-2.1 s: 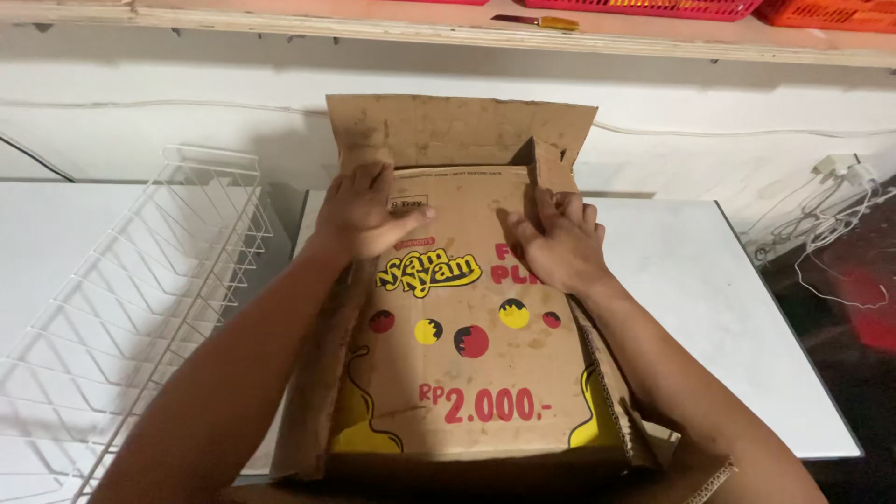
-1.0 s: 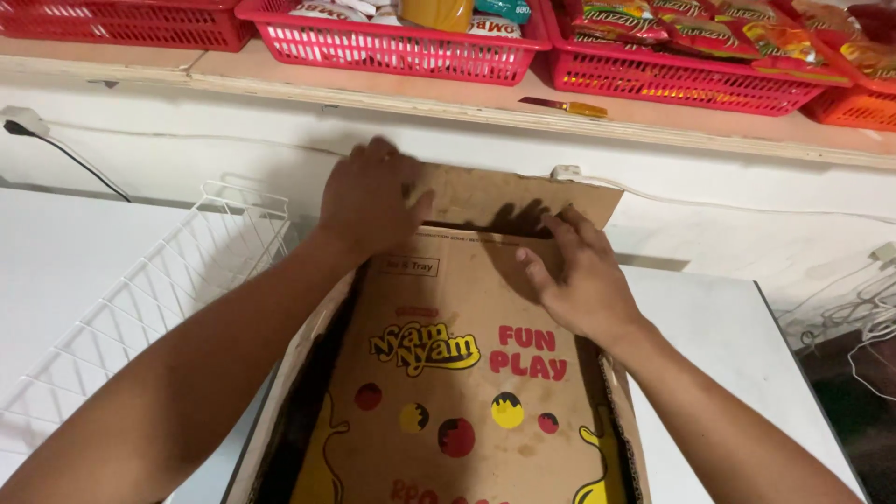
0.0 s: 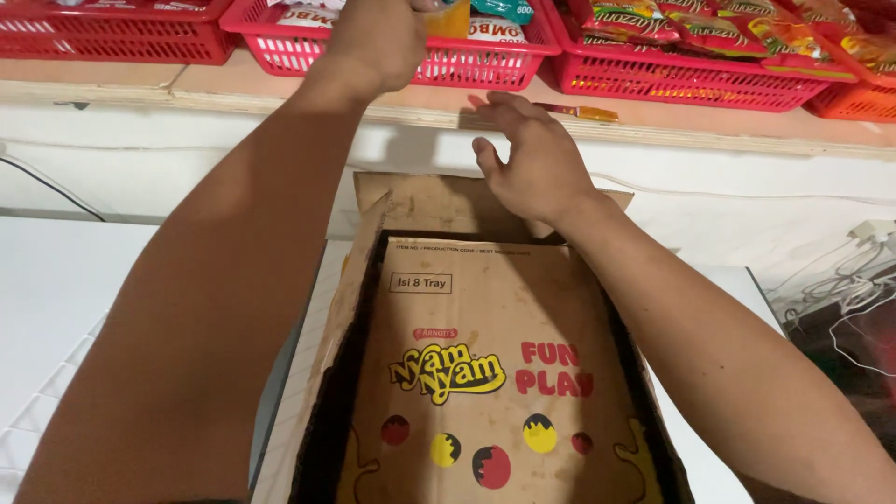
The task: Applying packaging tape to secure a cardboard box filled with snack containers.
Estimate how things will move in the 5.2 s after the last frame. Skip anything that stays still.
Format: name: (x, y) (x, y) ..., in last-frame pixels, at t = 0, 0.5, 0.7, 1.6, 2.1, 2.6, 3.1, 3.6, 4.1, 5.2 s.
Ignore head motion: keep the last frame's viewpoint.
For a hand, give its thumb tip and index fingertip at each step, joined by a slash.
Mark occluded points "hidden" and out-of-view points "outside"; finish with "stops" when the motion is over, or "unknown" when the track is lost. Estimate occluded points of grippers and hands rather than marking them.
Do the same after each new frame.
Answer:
roll of yellow-brown packing tape: (442, 17) outside outside (461, 19) (390, 146) (424, 80) (417, 119) (376, 174) (359, 197) (380, 199)
left hand: (422, 25)/(427, 13) outside outside (428, 43)/(426, 24) (364, 84)/(356, 79) (313, 78)/(315, 89) (316, 135)/(331, 135) (336, 216)/(348, 220) (339, 231)/(348, 240) (336, 230)/(347, 231)
right hand: (480, 148)/(479, 111) (492, 0)/outside outside (521, 62)/(505, 9) (426, 202)/(406, 134) (452, 121)/(441, 69) (431, 142)/(428, 92) (367, 191)/(364, 151) (333, 208)/(327, 180) (339, 209)/(359, 185)

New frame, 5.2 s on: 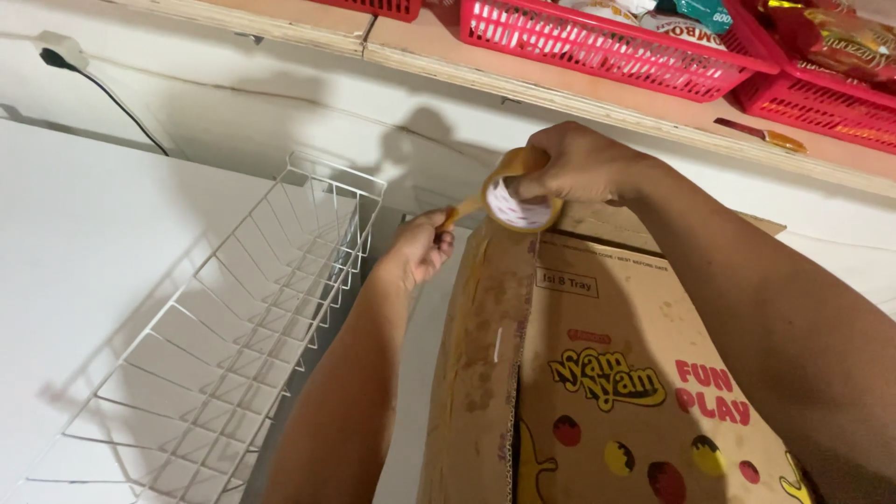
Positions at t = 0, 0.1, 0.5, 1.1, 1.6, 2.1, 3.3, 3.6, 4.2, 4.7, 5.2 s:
Nyam Nyam cardboard box: (595, 364) (595, 364) (595, 364) (595, 364) (595, 364) (596, 358) (611, 365) (611, 366) (614, 370) (611, 370) (607, 373)
roll of yellow-brown packing tape: (522, 192) (543, 190) (532, 194) (522, 199) (520, 201) (532, 201) (556, 231) (606, 249) (651, 262) (655, 265) (721, 280)
left hand: (446, 211)/(456, 214) (443, 225)/(453, 230) (468, 238)/(472, 254) (469, 243)/(466, 270) (475, 230)/(473, 224) (546, 261)/(484, 219) (628, 385)/(538, 260) (625, 379)/(546, 259) (632, 365)/(565, 256) (640, 326)/(578, 222) (633, 324)/(582, 239)
right hand: (519, 199)/(530, 177) (520, 198)/(532, 167) (504, 202)/(523, 164) (497, 213)/(515, 169) (496, 208)/(516, 165) (519, 216)/(529, 178) (556, 243)/(553, 207) (601, 257)/(596, 223) (664, 273)/(642, 237) (669, 275)/(651, 242) (699, 294)/(703, 247)

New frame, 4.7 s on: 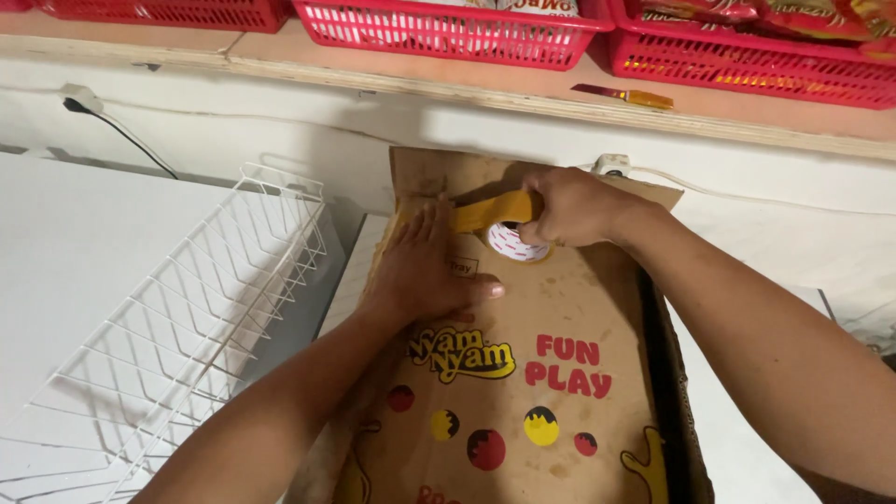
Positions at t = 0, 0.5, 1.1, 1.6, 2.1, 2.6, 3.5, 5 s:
roll of yellow-brown packing tape: (519, 228) (592, 236) (593, 227) (590, 229) (587, 225) (589, 227) (635, 240) (677, 280)
left hand: (497, 291)/(435, 195) (497, 291)/(451, 211) outside/(654, 420) outside/(653, 402) (639, 427)/(638, 395) (645, 408)/(627, 389) (642, 377)/(605, 360) (622, 331)/(615, 303)
right hand: (529, 237)/(518, 205) (557, 252)/(582, 204) (567, 241)/(589, 220) (566, 244)/(590, 223) (564, 240)/(594, 190) (560, 237)/(587, 213) (595, 249)/(630, 239) (658, 243)/(671, 267)

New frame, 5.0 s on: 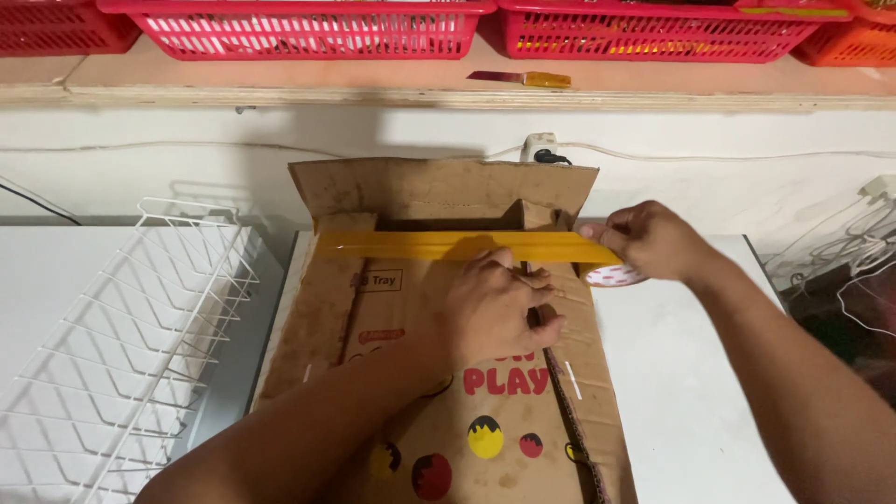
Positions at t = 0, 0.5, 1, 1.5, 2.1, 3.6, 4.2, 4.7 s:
roll of yellow-brown packing tape: (612, 260) (619, 268) (596, 271) (594, 273) hidden (616, 294) stops
small knife with yellow handle: (521, 78) (521, 78) (521, 78) (521, 78) (521, 78) (521, 78) (547, 87) (687, 257)
left hand: (559, 324)/(552, 295) (558, 324)/(545, 294) (555, 327)/(543, 298) (532, 301)/(456, 222) (598, 253)/(606, 238) (615, 279)/(610, 263) (605, 291)/(601, 277) (598, 291)/(603, 279)
right hand: (588, 227)/(606, 248) (605, 224)/(607, 241) (581, 247)/(596, 278) (585, 246)/(596, 271) (588, 272)/(601, 266) (674, 210)/(670, 212) (578, 106)/(577, 84) (692, 264)/(698, 242)

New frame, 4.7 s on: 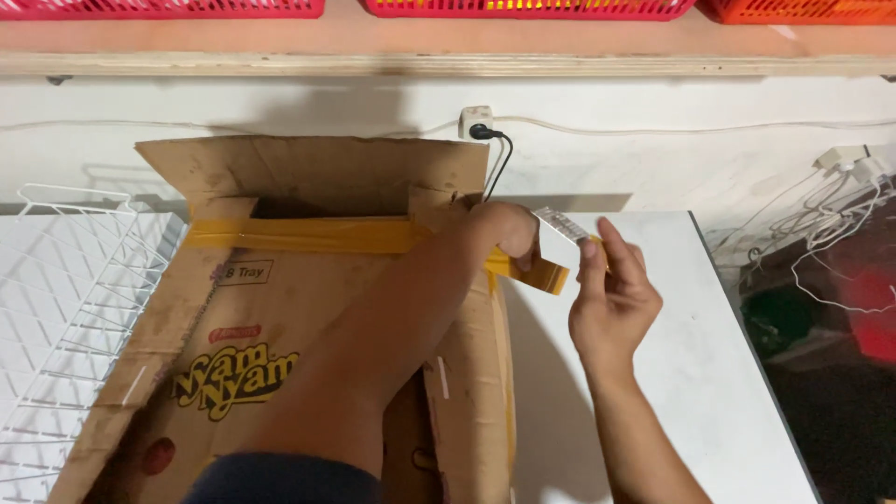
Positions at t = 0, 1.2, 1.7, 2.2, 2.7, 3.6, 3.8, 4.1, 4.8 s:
roll of yellow-brown packing tape: (540, 274) (551, 268) (582, 233) (594, 159) (433, 115) (91, 262) (69, 276) (56, 288) (106, 316)
small knife with yellow handle: (582, 238) (528, 286) (540, 344) (526, 276) (532, 261) (255, 208) (213, 239) (162, 270) (115, 293)
left hand: (521, 275)/(530, 263) (523, 268)/(539, 263) (552, 253)/(560, 237) (568, 191)/(571, 172) (405, 156)/(411, 129) (37, 325)/(102, 273) (34, 329)/(103, 266) (63, 325)/(114, 303) (123, 328)/(143, 334)
right hand: (576, 247)/(584, 222) (527, 292)/(538, 291) (539, 342)/(542, 342) (514, 271)/(507, 244) (517, 268)/(513, 261) (147, 246)/(170, 249) (90, 273)/(108, 270) (28, 311)/(36, 304) (33, 354)/(48, 318)

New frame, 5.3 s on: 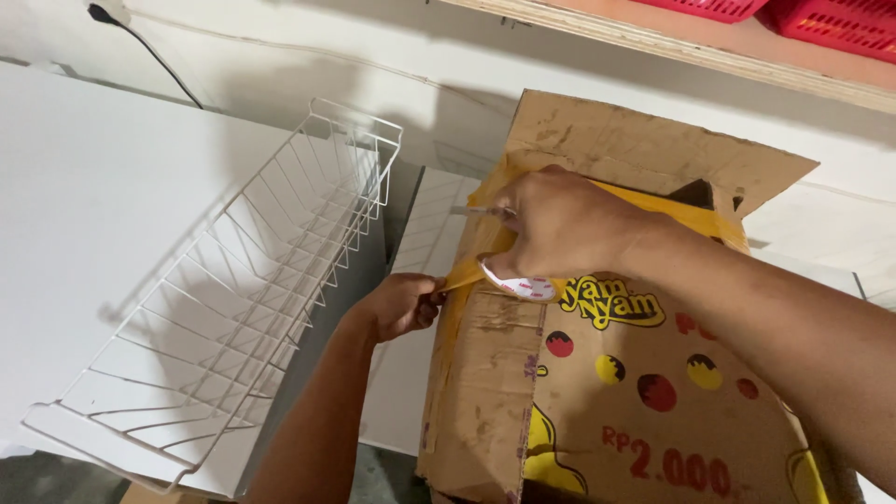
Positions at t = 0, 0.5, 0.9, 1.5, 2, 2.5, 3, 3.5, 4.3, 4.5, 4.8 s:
Nyam Nyam cardboard box: (633, 315) (633, 315) (635, 318) (618, 321) (615, 328) (624, 337) (626, 338) (632, 343) (616, 342) (619, 343) (653, 347)
roll of yellow-brown packing tape: (518, 269) (517, 269) (525, 268) (535, 274) (620, 299) (719, 315) (840, 336) (890, 353) (863, 364) (856, 366) (864, 368)
small knife with yellow handle: (487, 211) (480, 214) (531, 209) (517, 242) (589, 257) (678, 269) (820, 279) (863, 294) (853, 304) (847, 309) (870, 308)
left hand: (443, 278)/(444, 290) (447, 283)/(395, 258) (495, 294)/(474, 245) (541, 342)/(482, 271) (535, 318)/(492, 256) (543, 325)/(530, 253) (574, 342)/(547, 264) (636, 371)/(554, 271) (603, 335)/(555, 264) (615, 348)/(565, 274) (651, 350)/(624, 267)
right hand: (491, 266)/(519, 229) (488, 270)/(505, 224) (521, 269)/(555, 246) (517, 296)/(544, 267) (598, 309)/(607, 277) (693, 328)/(702, 301) (791, 344)/(848, 329) (832, 363)/(885, 345) (809, 368)/(891, 355) (807, 371)/(891, 354) (810, 367)/(876, 353)

